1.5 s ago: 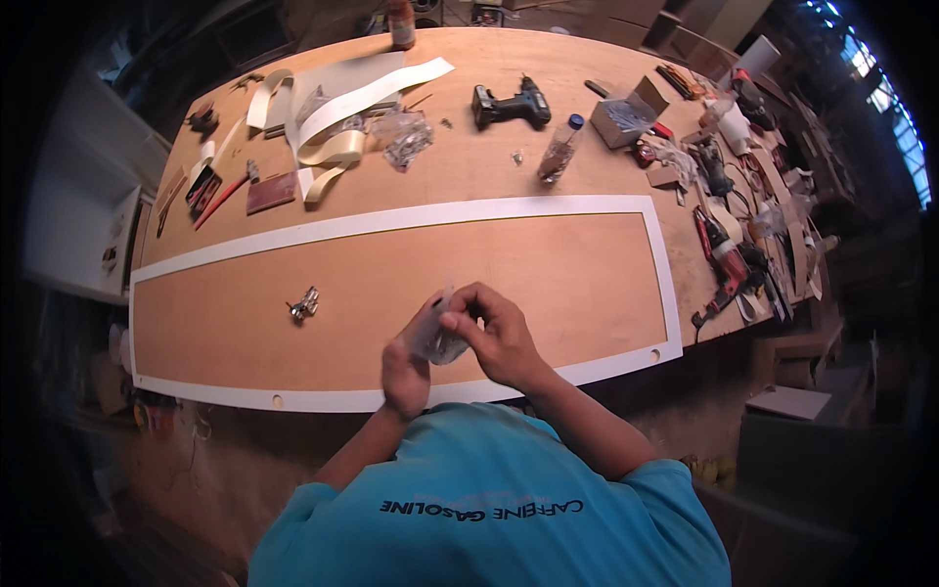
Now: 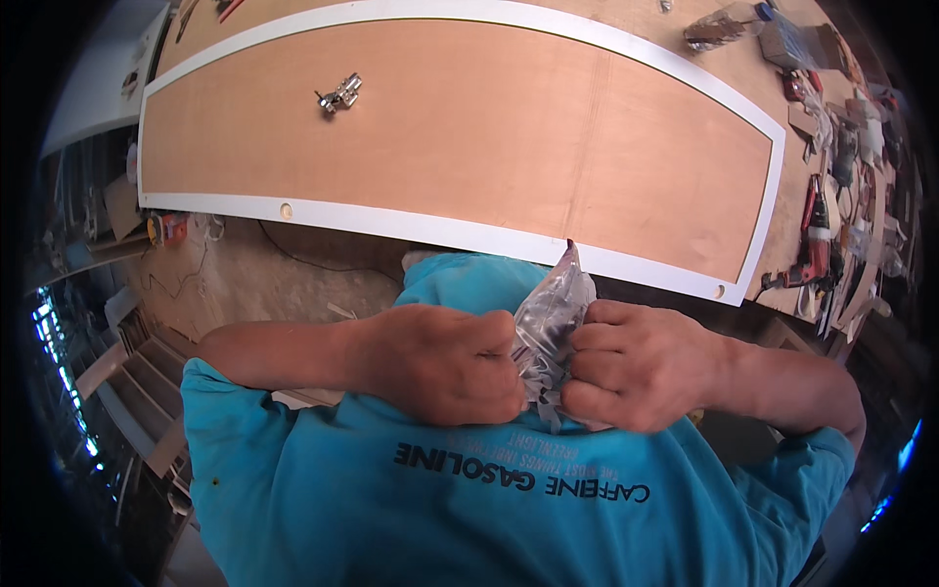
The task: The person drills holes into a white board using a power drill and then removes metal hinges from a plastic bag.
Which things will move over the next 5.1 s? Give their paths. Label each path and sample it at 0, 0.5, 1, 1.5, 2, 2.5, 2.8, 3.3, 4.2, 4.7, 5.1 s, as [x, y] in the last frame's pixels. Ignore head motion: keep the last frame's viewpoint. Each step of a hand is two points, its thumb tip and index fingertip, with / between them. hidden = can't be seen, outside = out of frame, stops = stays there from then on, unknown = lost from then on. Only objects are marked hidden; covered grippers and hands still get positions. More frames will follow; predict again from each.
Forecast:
clear plastic bag with purple print: [549, 335] [512, 271] [544, 280] [542, 306] [650, 162] [685, 142] [695, 165] [707, 174] [720, 182] [725, 194] [706, 187]
bunch of metal hinges: hidden hidden hidden hidden [637, 159] [683, 134] hidden hidden hidden hidden [707, 188]
left hand: [496, 375]/[483, 389] [514, 335]/[485, 300] [518, 352]/[496, 343] [527, 310]/[509, 274] [652, 180]/[633, 155] [689, 150]/[675, 136] [683, 155]/[665, 143] [694, 185]/[691, 179] [720, 198]/[714, 194] [720, 197]/[712, 200] [691, 178]/[685, 184]
right hand: [583, 406]/[596, 392] [503, 337]/[518, 306] [501, 358]/[542, 351] [584, 243]/[562, 278] [673, 208]/[663, 203] [715, 172]/[705, 184] [710, 164]/[703, 186] [711, 171]/[700, 186] [723, 202]/[725, 199] [746, 196]/[750, 194] [733, 182]/[730, 180]

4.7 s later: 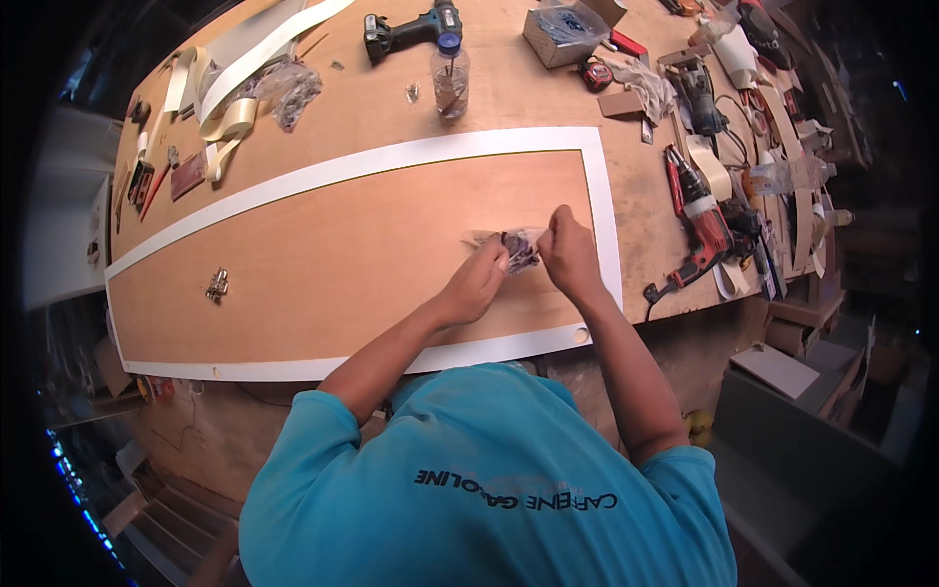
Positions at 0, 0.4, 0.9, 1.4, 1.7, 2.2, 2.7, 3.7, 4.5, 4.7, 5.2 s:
clear plastic bag with purple print: [514, 248] [492, 252] [404, 242] [357, 262] [325, 255] [287, 239] [286, 315] [334, 418] hidden hidden hidden
bunch of metal hinges: hidden [490, 254] [380, 253] [366, 263] [360, 268] [392, 248] [386, 250] [387, 231] [362, 237] [308, 284] [308, 284]
left hand: [504, 256]/[505, 261] [465, 254]/[473, 259] [353, 231]/[382, 222] [323, 245]/[335, 233] [264, 226]/[280, 229] [262, 222]/[259, 224] [267, 290]/[272, 298] [321, 417]/[328, 413] outside outside [188, 564]/[173, 564]
right hand: [542, 235]/[549, 230] [522, 230]/[522, 228] [455, 230]/[451, 229] [399, 234]/[362, 238] [373, 250]/[372, 257] [430, 236]/[439, 249] [419, 251]/[444, 228] [389, 228]/[388, 214] [392, 217]/[406, 207] [334, 238]/[342, 211] [227, 418]/[222, 397]

